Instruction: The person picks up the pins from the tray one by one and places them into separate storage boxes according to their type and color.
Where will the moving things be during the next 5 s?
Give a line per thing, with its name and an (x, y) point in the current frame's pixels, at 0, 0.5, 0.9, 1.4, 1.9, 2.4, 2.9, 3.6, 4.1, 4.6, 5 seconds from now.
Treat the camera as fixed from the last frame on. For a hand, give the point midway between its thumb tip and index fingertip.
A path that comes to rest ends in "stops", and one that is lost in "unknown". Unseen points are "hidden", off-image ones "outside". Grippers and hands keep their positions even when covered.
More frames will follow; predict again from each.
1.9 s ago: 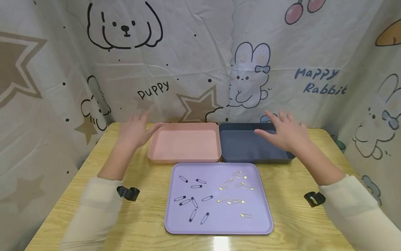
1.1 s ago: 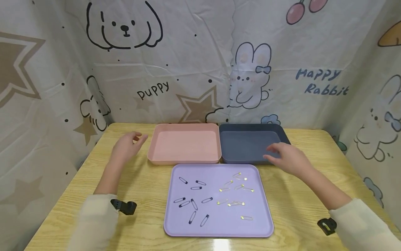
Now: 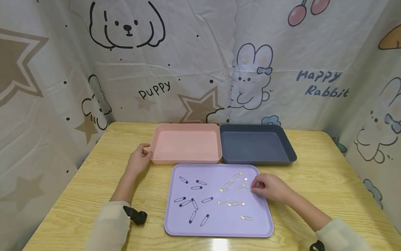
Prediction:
gold safety pin: (247, 190) (247, 191) (246, 179) (236, 167) (228, 158) (216, 150) (204, 147) (194, 148) (193, 153) (193, 155) (195, 156)
right hand: (250, 187) (251, 189) (249, 180) (240, 167) (232, 158) (220, 150) (210, 147) (199, 147) (198, 151) (196, 152) (200, 149)

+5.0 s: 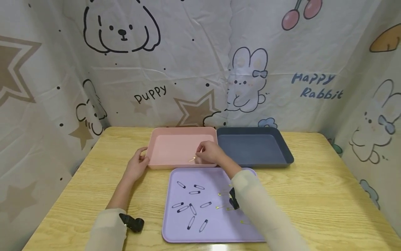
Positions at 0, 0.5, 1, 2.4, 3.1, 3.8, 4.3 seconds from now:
gold safety pin: (245, 222) (245, 222) (245, 222) (245, 222) (245, 222) (245, 202) (238, 187)
right hand: (197, 153) (204, 153) (217, 158) (250, 222) (250, 219) (249, 202) (242, 186)

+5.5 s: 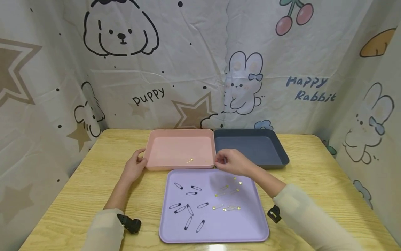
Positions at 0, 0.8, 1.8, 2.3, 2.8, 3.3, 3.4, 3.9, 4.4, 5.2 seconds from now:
gold safety pin: (212, 164) (197, 158) (192, 155) (193, 159) stops
right hand: (215, 163) (202, 157) (196, 156) (195, 154) (197, 153) (204, 155) (205, 156) (214, 164) (224, 173) (237, 203)

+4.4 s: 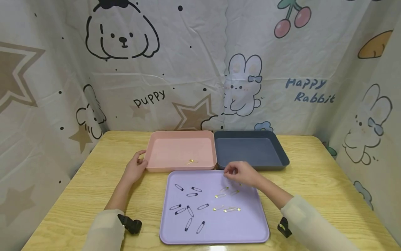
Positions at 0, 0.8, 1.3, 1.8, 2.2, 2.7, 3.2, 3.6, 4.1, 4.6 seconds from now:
gold safety pin: (235, 208) (235, 208) (234, 208) (235, 203) (235, 196) (234, 193) (231, 194) (228, 195) (226, 194) (226, 188)
gold safety pin: (229, 210) (229, 210) (229, 210) (231, 207) (231, 203) (233, 199) (230, 201) (226, 203) stops
right hand: (224, 174) (237, 204) (237, 206) (240, 202) (239, 197) (240, 193) (236, 194) (232, 195) (231, 193) (230, 188)

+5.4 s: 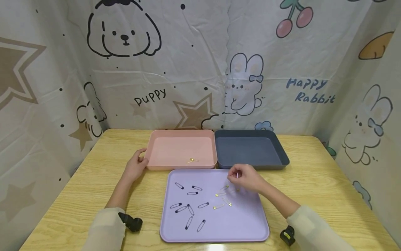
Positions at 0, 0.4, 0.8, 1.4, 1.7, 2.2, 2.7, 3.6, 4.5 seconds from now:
gold safety pin: (224, 177) (219, 168) (213, 162) (203, 154) (198, 151) (195, 149) (193, 151) (195, 153) (197, 154)
right hand: (228, 177) (223, 169) (216, 162) (207, 154) (203, 152) (199, 150) (197, 152) (197, 150) (204, 158)

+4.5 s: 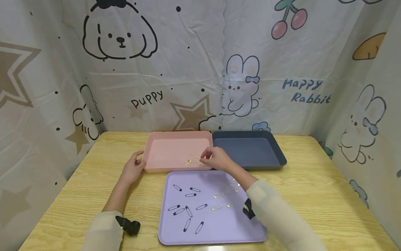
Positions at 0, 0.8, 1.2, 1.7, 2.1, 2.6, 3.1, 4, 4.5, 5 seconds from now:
gold safety pin: (224, 204) (224, 204) (224, 204) (224, 204) (224, 204) (224, 203) (225, 200) (221, 172) (205, 160) (189, 155)
right hand: (201, 159) (217, 174) (224, 189) (230, 198) (229, 204) (228, 203) (230, 199) (225, 173) (211, 161) (194, 156)

